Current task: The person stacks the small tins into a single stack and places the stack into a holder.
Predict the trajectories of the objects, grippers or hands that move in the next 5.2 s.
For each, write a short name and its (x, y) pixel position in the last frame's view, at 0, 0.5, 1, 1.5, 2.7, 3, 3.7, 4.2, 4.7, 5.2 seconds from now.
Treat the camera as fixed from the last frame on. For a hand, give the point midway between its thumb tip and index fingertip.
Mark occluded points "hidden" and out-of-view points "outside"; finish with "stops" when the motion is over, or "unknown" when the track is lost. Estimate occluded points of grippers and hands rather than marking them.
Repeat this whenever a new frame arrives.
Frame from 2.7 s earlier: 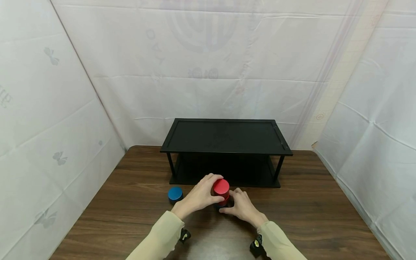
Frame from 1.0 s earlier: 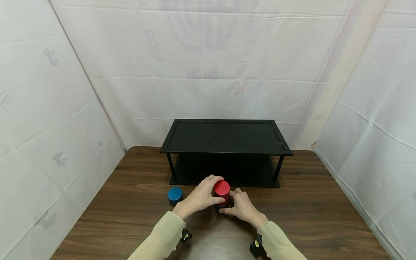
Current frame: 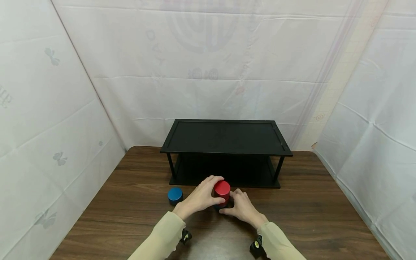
left hand: (219, 190) (217, 190) (211, 191) (207, 192) (198, 192) (196, 192) (192, 191) (190, 191) (188, 192) (186, 191)

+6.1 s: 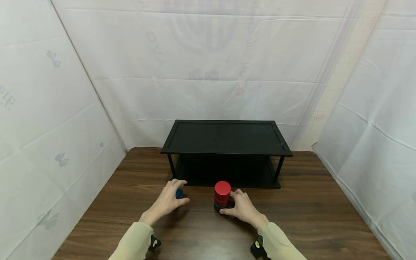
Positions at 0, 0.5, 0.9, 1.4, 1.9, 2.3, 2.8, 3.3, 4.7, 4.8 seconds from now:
left hand: (183, 192) (181, 192) (180, 193) (178, 193) (176, 194) (174, 194) stops

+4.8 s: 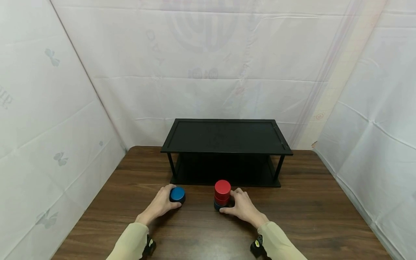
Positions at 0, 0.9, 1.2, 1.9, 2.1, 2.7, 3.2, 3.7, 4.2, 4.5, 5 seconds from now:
small blue tin: (177, 195) (180, 193) (182, 193) (184, 191) (184, 191) (186, 190) (188, 188) (190, 187) (192, 186) stops
left hand: (173, 196) (175, 193) (176, 193) (179, 192) (179, 191) (182, 190) (183, 189) (185, 188) (187, 187) (189, 186) (191, 185)

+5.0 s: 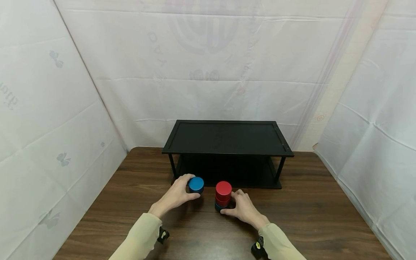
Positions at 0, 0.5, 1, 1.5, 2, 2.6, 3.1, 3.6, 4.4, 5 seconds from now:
small blue tin: (196, 186) (197, 184) (199, 183) (200, 182) (202, 181) (205, 180) (206, 180) (209, 179) (214, 178) (217, 179)
left hand: (192, 186) (193, 185) (195, 184) (196, 183) (198, 183) (201, 181) (203, 180) (205, 180) (211, 180) (214, 180)

